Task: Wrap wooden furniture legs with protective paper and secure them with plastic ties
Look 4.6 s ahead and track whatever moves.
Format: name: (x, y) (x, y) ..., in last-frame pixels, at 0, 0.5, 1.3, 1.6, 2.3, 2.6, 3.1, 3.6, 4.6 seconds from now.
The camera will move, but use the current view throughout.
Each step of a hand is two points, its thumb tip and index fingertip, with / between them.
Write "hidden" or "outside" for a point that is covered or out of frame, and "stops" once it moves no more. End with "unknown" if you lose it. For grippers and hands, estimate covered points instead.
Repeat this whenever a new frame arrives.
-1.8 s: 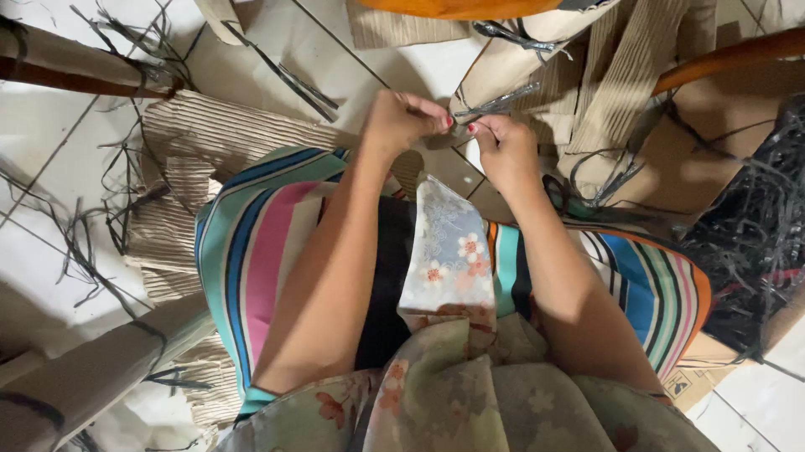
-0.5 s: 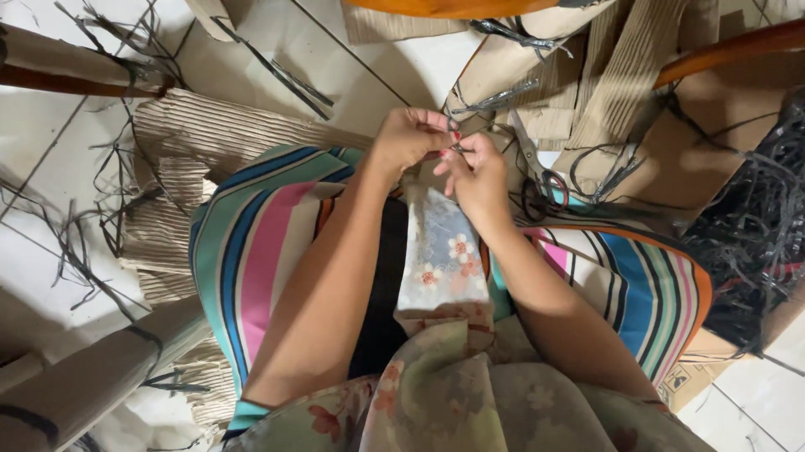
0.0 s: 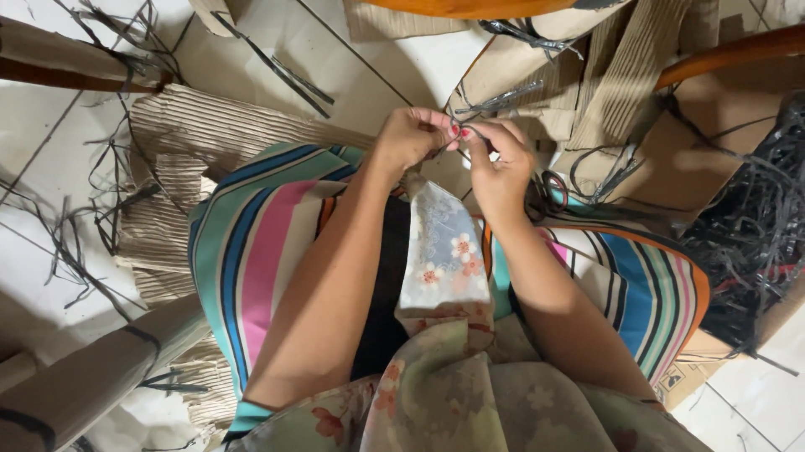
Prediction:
black plastic tie: (458, 126) (453, 119) (456, 121) (454, 121) (454, 122) (455, 121) (455, 121) (456, 117) (512, 140)
left hand: (460, 135)/(459, 127) (455, 130)/(455, 125) (444, 141)/(449, 128) (443, 126)/(444, 131) (454, 137)/(452, 123) (449, 129)/(451, 120) (445, 126)/(452, 122) (439, 114)/(444, 109) (463, 121)/(454, 91)
right hand: (468, 131)/(465, 129) (457, 132)/(457, 121) (449, 133)/(465, 126) (459, 134)/(459, 123) (460, 132)/(454, 129) (468, 119)/(462, 132) (464, 143)/(463, 136) (486, 133)/(480, 130) (503, 86)/(522, 42)

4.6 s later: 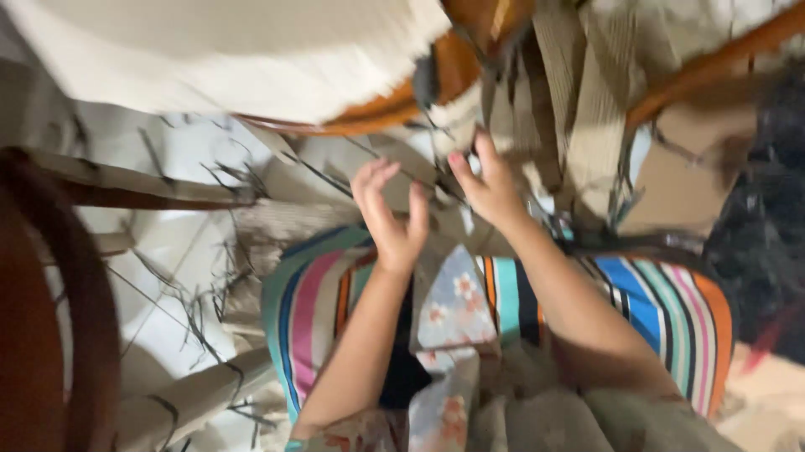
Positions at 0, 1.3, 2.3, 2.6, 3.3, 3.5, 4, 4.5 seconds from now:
wooden chair wrapped in cardboard: (314, 63) outside (293, 81) (295, 98) (309, 77) (317, 53) (320, 65) (346, 74)
left hand: (413, 183)/(396, 165) (260, 163)/(160, 134) (479, 274)/(506, 276) (473, 259)/(490, 253) (385, 199)/(345, 186) (355, 199)/(315, 171) (307, 200)/(242, 176) (295, 205)/(214, 180)
right hand: (456, 155)/(466, 125) (376, 176)/(382, 169) (443, 145)/(454, 126) (442, 86)/(459, 62) (449, 106)/(467, 79) (437, 104)/(455, 75) (424, 148)/(441, 119) (433, 178)/(448, 148)

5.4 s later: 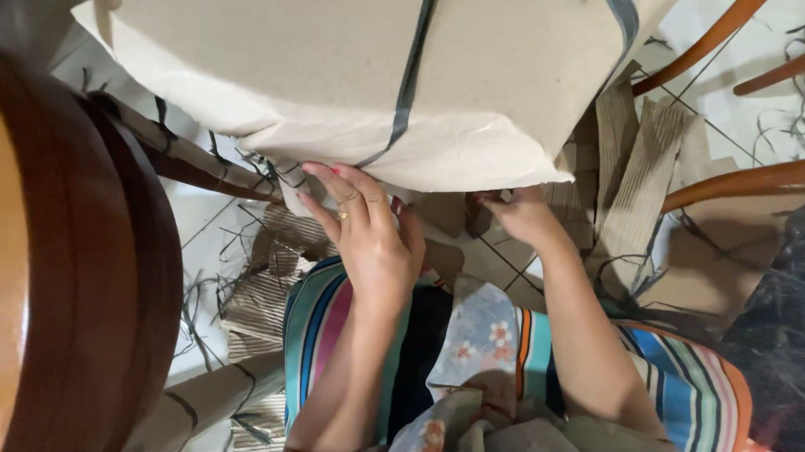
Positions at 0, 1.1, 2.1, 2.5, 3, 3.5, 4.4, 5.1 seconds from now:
wooden chair wrapped in cardboard: (390, 82) (475, 74) (413, 95) stops
corrugated paper piece: hidden hidden (575, 205) (575, 205) (575, 205) (580, 208) (583, 242) (531, 209)
left hand: (398, 207)/(346, 163) (363, 178)/(286, 110) (513, 303)/(519, 277) (543, 281)/(560, 256) (540, 280)/(563, 265) (526, 285)/(538, 266) (539, 232)/(534, 220) (462, 201)/(460, 198)
right hand: (483, 212)/(498, 177) (451, 198)/(488, 211) (540, 274)/(537, 257) (608, 277)/(606, 265) (586, 264)/(584, 258) (583, 261)/(585, 241) (611, 281)/(691, 214) (555, 214)/(563, 199)

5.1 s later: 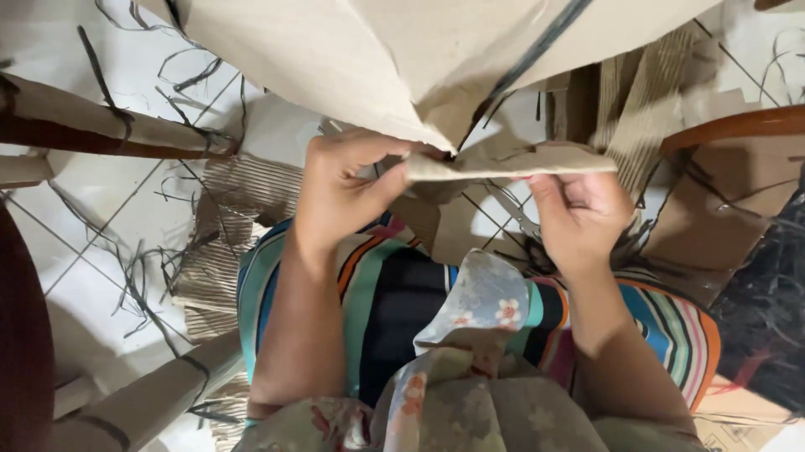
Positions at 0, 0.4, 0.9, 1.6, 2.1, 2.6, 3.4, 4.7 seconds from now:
corrugated paper piece: (509, 166) (466, 276) (438, 234) (435, 136) (540, 121) (540, 121) (577, 181) (496, 151)
black plastic tie: hidden hidden hidden hidden (631, 216) (581, 210) (617, 199) (536, 171)
left hand: (421, 164)/(420, 158) (421, 275)/(424, 263) (408, 220)/(414, 215) (395, 166)/(377, 160) (539, 266)/(553, 233) (528, 243)/(547, 222) (522, 226)/(539, 219) (447, 189)/(410, 161)
right hand: (538, 171)/(549, 152) (502, 246)/(484, 244) (497, 211)/(486, 205) (503, 191)/(529, 131) (650, 240)/(647, 221) (549, 243)/(545, 228) (625, 185)/(619, 173) (488, 173)/(513, 150)

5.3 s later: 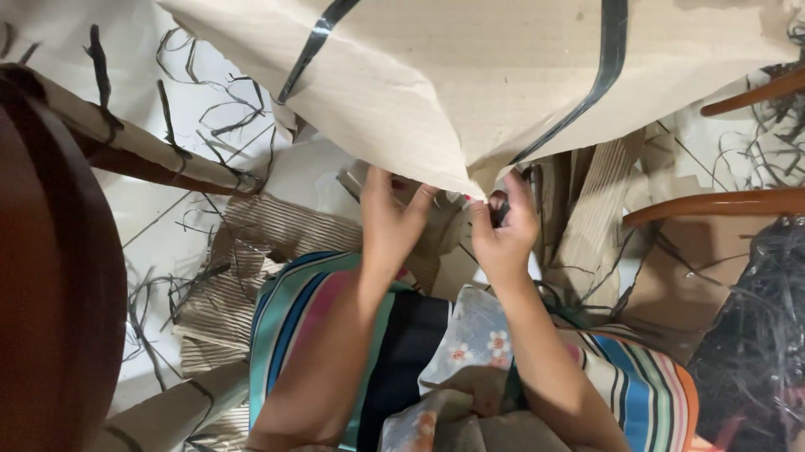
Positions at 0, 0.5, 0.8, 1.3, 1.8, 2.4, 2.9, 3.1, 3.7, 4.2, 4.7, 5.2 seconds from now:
corrugated paper piece: (447, 216) (454, 212) (443, 215) (439, 213) (435, 213) (432, 211) (442, 198) (449, 205) (444, 202) (446, 200) (453, 207) (449, 199)
black plastic tie: (499, 207) (526, 185) (509, 189) (481, 199) (416, 180) (492, 199) (501, 211) (491, 210) (473, 212) (482, 206) (488, 208) (477, 198)
left hand: (438, 184)/(404, 150) (444, 181)/(431, 175) (448, 180)/(432, 170) (456, 174)/(441, 137) (450, 167)/(436, 166) (470, 204)/(477, 198) (491, 212)/(498, 200) (482, 204)/(500, 198) (479, 205)/(491, 206) (473, 215)/(475, 220) (471, 222)/(475, 229) (447, 177)/(443, 180)
right hand: (481, 197)/(503, 171) (495, 187)/(519, 157) (475, 198)/(494, 160) (516, 142)/(491, 142) (438, 170)/(498, 138) (511, 197)/(515, 189) (487, 221)/(485, 214) (528, 218)/(521, 194) (497, 210)/(501, 201) (499, 206)/(510, 180) (501, 198)/(502, 193) (481, 210)/(473, 218)

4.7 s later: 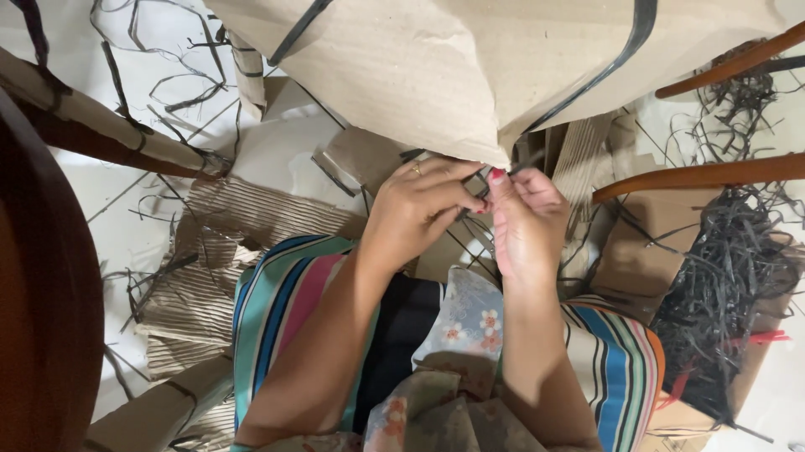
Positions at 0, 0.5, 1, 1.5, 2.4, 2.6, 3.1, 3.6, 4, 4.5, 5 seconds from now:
corrugated paper piece: (468, 182) (460, 175) (445, 180) stops
black plastic tie: (484, 186) (476, 176) (483, 173) (478, 166) (468, 182) (432, 194) (469, 181) (485, 170) (463, 172) (472, 176) (454, 167)
left hand: (471, 200)/(477, 207) (444, 154)/(440, 158) (451, 150)/(439, 141) (470, 167)/(454, 155) (440, 150)/(435, 145) (427, 168)/(422, 158) (446, 154)/(443, 135) (449, 161)/(435, 148) (458, 163)/(455, 159) (458, 173)/(467, 169) (459, 170)/(460, 171)
right hand: (495, 176)/(496, 171) (482, 187)/(475, 196) (515, 160)/(517, 179) (498, 157)/(505, 179) (475, 203)/(454, 217) (416, 199)/(398, 213) (494, 193)/(491, 202) (461, 155)/(480, 185) (476, 164)/(497, 162) (471, 194)/(470, 190) (467, 174)/(459, 182)

